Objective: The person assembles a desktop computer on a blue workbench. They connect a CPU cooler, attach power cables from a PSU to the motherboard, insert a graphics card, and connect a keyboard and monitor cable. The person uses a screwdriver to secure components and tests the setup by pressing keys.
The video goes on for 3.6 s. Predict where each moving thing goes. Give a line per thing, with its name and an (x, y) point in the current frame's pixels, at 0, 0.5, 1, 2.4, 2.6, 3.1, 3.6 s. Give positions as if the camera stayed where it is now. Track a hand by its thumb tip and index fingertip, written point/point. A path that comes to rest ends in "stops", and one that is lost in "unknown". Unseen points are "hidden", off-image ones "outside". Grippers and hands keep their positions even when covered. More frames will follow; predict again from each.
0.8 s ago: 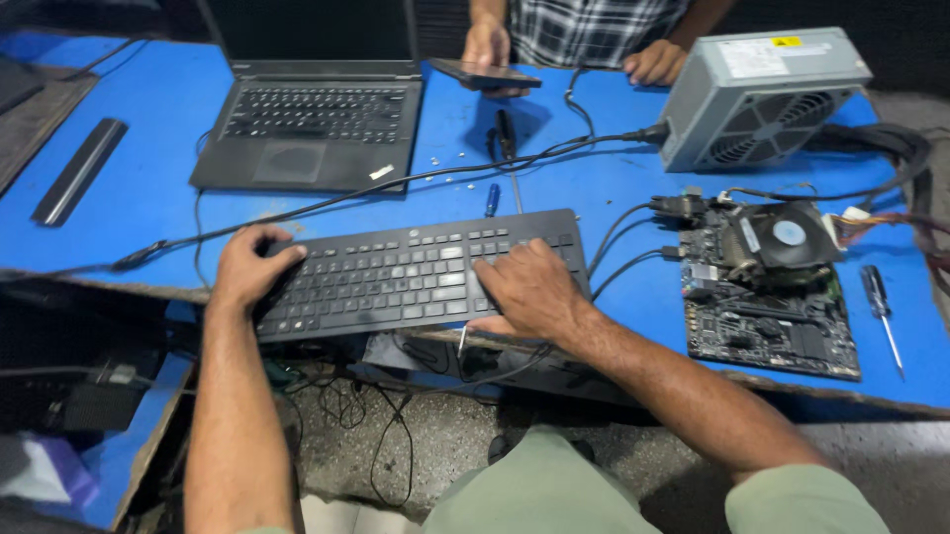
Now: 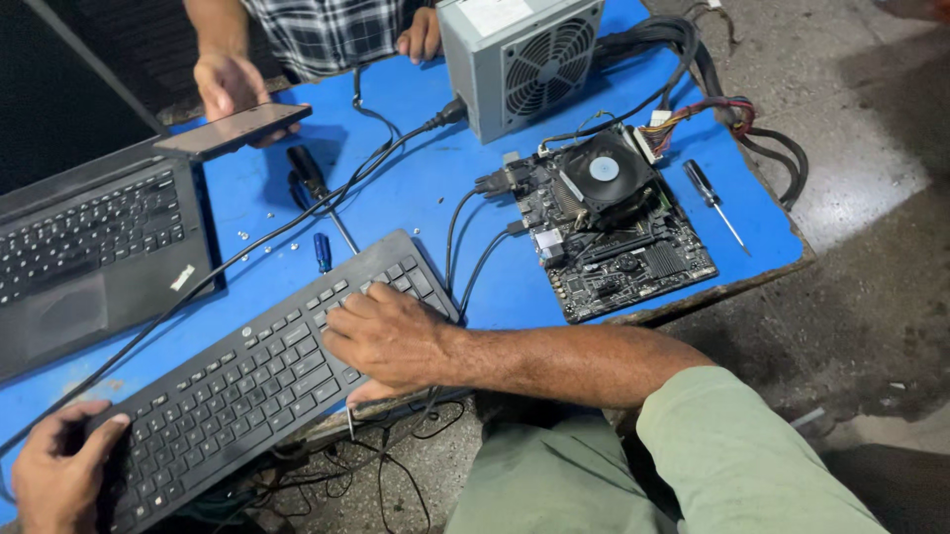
right hand: (358, 405)/(346, 333) (354, 409)/(337, 340) (356, 403)/(339, 333) (349, 396)/(343, 327) (341, 406)/(329, 337) (352, 400)/(338, 336) (358, 408)/(327, 340)

